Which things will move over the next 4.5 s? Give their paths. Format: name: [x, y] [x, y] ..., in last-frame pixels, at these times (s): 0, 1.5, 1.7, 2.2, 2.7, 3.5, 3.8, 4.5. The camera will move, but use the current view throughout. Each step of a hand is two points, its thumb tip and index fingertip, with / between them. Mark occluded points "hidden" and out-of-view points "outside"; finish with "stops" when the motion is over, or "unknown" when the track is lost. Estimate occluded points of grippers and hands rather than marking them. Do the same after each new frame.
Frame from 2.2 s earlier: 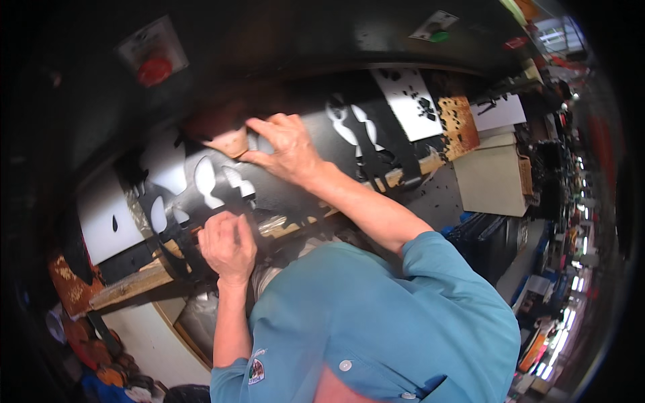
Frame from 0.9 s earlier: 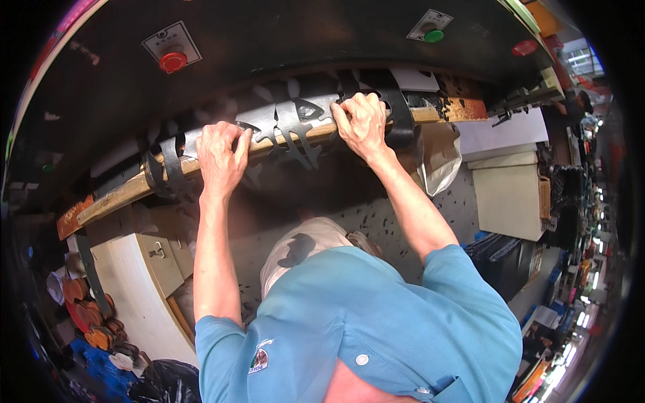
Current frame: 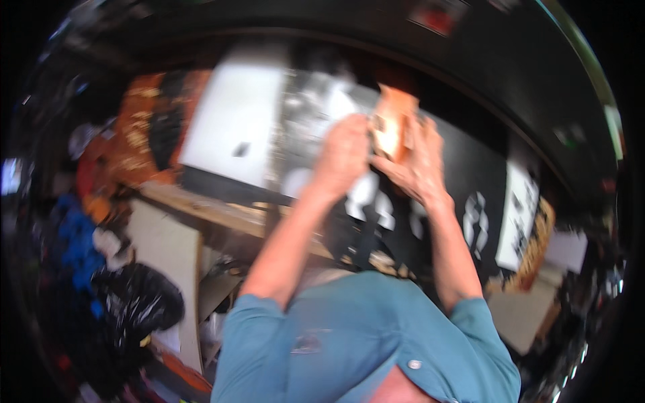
orange cutting die: [393, 121] [436, 120] [440, 124] [448, 140] [437, 139] [459, 142] [425, 127] [421, 145]
large black leather sheet: [403, 191] [403, 191] [403, 191] [403, 191] [403, 191] [403, 191] [403, 191] [432, 187]
sliding wooden press table with white cutting board: [373, 181] [373, 181] [373, 181] [373, 181] [373, 181] [373, 181] [373, 181] [402, 187]
black cut-out leather shoe piece: hidden [310, 145] [304, 137] [180, 60] [175, 85] hidden hidden hidden
left hand: [365, 133]/[369, 121] [269, 189]/[276, 189] [263, 163]/[268, 160] [143, 67]/[150, 63] [181, 113]/[179, 106] [403, 212]/[412, 205] [401, 215]/[410, 208] [397, 242]/[402, 240]
right hand: [377, 159]/[410, 114] [464, 125]/[441, 98] [462, 139]/[449, 108] [437, 192]/[458, 147] [433, 192]/[456, 153] [451, 198]/[478, 160] [430, 174]/[450, 135] [511, 208]/[516, 201]

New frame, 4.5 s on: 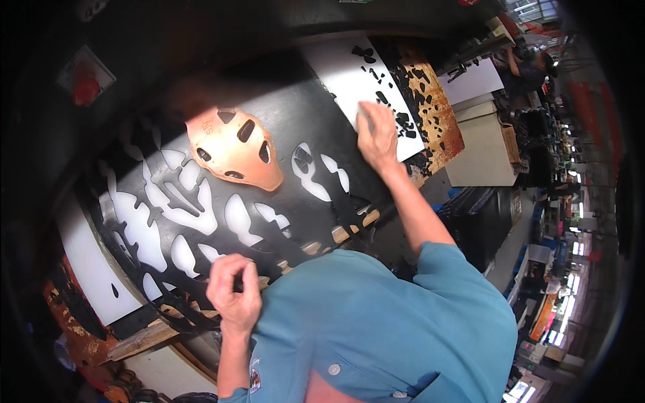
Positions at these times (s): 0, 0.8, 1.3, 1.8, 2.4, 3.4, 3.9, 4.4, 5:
orange cutting die: [230, 141] [230, 141] [230, 141] [230, 141] [220, 118] [246, 99] [275, 96] [261, 86] [258, 88]
large black leather sheet: [227, 196] [264, 206] [261, 202] [250, 198] [223, 187] stops
sliding wooden press table with white cutting board: [237, 196] [266, 209] [265, 208] [249, 199] [227, 187] stops
black cut-out leather shoe piece: hidden hidden hidden hidden hidden [219, 149] [170, 260] [71, 246] [70, 290]
left hand: [249, 262]/[246, 261] [241, 245]/[237, 257] [239, 243]/[235, 257] [247, 247]/[244, 263] [224, 188]/[209, 171] [216, 180]/[221, 184] [166, 306]/[174, 302] [48, 290]/[52, 282] [84, 326]/[82, 333]
right hand: [360, 114]/[360, 103] [364, 161]/[361, 159] [337, 205]/[344, 205] [346, 209]/[350, 207] [235, 173]/[221, 114] [254, 111]/[242, 86] [270, 97]/[251, 79] [260, 107]/[250, 79] [257, 111]/[247, 80]

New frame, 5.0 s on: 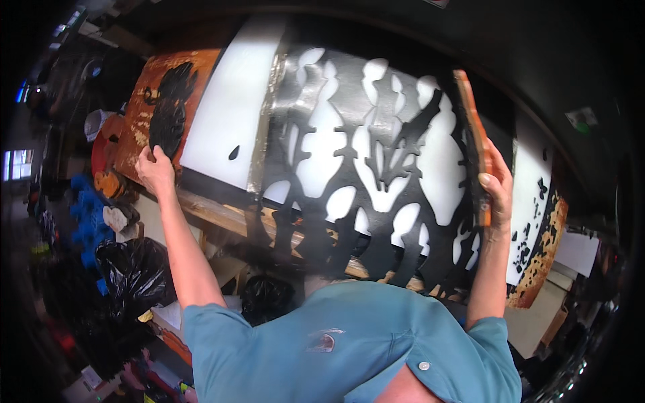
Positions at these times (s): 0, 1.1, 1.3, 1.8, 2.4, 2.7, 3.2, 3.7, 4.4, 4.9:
orange cutting die: [474, 143] [484, 154] [483, 157] [482, 174] [479, 188] hidden hidden hidden [476, 187] [476, 187]
large black leather sheet: [383, 161] [383, 161] [383, 161] [383, 161] [389, 193] [391, 202] [405, 205] [404, 187] [387, 180] [412, 213]
sliding wooden press table with white cutting board: [373, 161] [373, 161] [373, 161] [373, 161] [392, 198] [392, 209] [413, 211] [430, 195] [426, 184] [447, 227]
left hand: [154, 146]/[145, 148] [426, 229]/[424, 228] [429, 229]/[426, 227] [414, 244]/[414, 246] [401, 260]/[399, 264] [400, 249]/[394, 253] [397, 232]/[386, 233] [407, 222]/[402, 212] [391, 213]/[374, 207] [405, 267]/[400, 263]
right hand: [483, 174]/[480, 136] [460, 199]/[481, 164] [457, 201]/[483, 161] [466, 217]/[489, 184] [466, 210]/[491, 188] [542, 217]/[543, 216] [487, 257]/[483, 259] [469, 245]/[468, 246] [444, 256]/[449, 252] [477, 283]/[475, 286]

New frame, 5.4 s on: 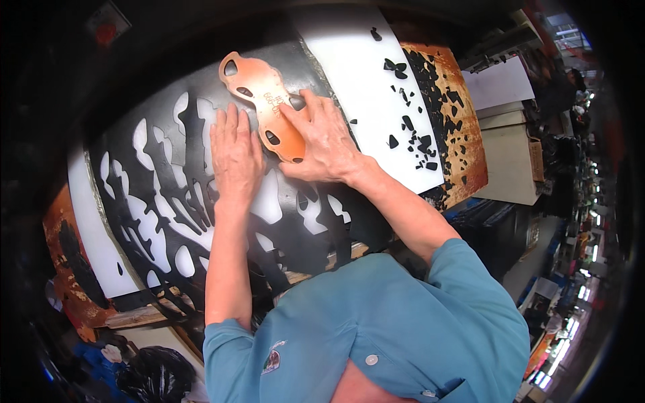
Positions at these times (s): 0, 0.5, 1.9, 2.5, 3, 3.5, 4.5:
orange cutting die: [266, 103] [301, 95] [316, 100] [328, 107] [328, 107] [328, 107] [331, 102]
black cut-out leather shoe piece: hidden [313, 132] [226, 158] [231, 133] [250, 152] [236, 142] [158, 270]
left hand: [250, 133]/[241, 112] [335, 139]/[311, 116] [209, 216]/[221, 211] [229, 202]/[238, 190] [231, 205]/[239, 197] [234, 204]/[234, 191] [113, 301]/[119, 292]
right hand: [287, 164]/[284, 106] [312, 116]/[302, 82] [320, 138]/[325, 83] [248, 200]/[231, 169] [274, 66]/[279, 81] [261, 204]/[252, 180] [311, 86]/[335, 42]

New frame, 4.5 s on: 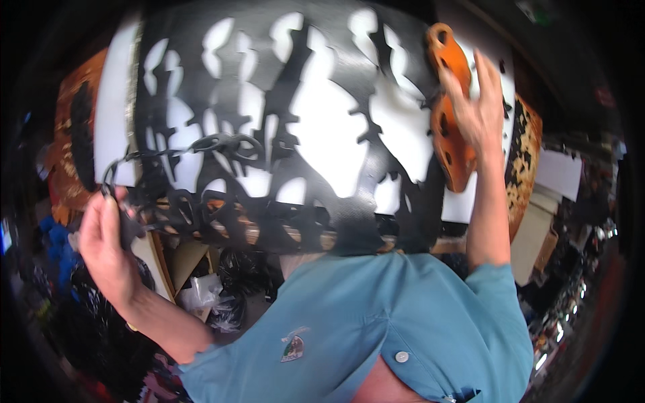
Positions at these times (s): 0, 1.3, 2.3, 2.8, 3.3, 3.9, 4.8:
orange cutting die: [453, 106] [456, 98] [407, 85] [324, 76] [209, 63] [209, 84] [199, 129]
large black leather sheet: [297, 126] [306, 108] [317, 114] [300, 107] [300, 107] [300, 107] [303, 153]
sliding wooden press table with white cutting board: [297, 131] [297, 131] [297, 131] [297, 131] [297, 131] [297, 131] [309, 141]
black cut-out leather shoe piece: [171, 176] [74, 138] hidden hidden hidden hidden hidden
left hand: [104, 198]/[115, 188] [323, 18]/[301, 16] [318, 177]/[318, 161] [196, 107]/[182, 86] [186, 107]/[179, 81] [179, 106]/[184, 83] [219, 194]/[214, 206]
right hand: [440, 79]/[477, 56] [437, 158]/[472, 115] [397, 157]/[423, 105] [319, 177]/[355, 105] [223, 135]/[227, 77] [244, 168]/[236, 98] [500, 189]/[479, 180]

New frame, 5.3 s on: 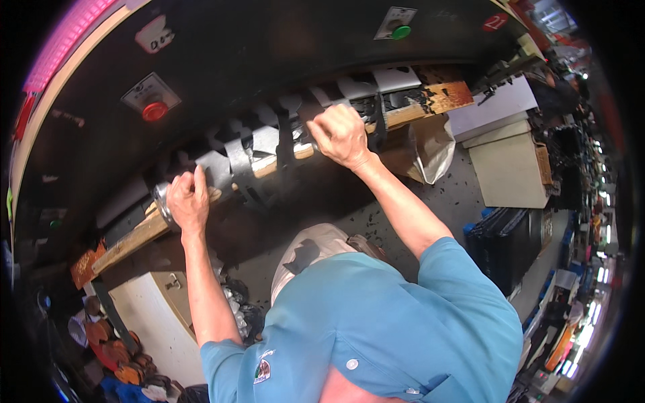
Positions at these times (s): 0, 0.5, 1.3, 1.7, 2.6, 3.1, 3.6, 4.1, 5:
orange cutting die: hidden hidden [176, 98] [178, 76] [192, 61] [285, 10] [389, 39] [357, 42] [359, 41]
large black leather sheet: [267, 141] [260, 143] [263, 112] stops
sliding wooden press table with white cutting board: [267, 153] [264, 153] [264, 129] stops
left hand: [198, 169]/[194, 186] [202, 166]/[196, 188] [184, 151]/[185, 159] [173, 123]/[163, 105] [176, 143]/[173, 156] [168, 156]/[164, 166] [149, 142]/[139, 135] [256, 70]/[240, 50] [293, 128]/[298, 110]
right hand: [310, 122]/[321, 125] [312, 121]/[322, 124] [189, 126]/[194, 81] [185, 107]/[192, 70] [200, 66]/[198, 58] [292, 25]/[295, 17] [426, 50]/[396, 36] [334, 77]/[367, 54] [352, 61]/[375, 45]

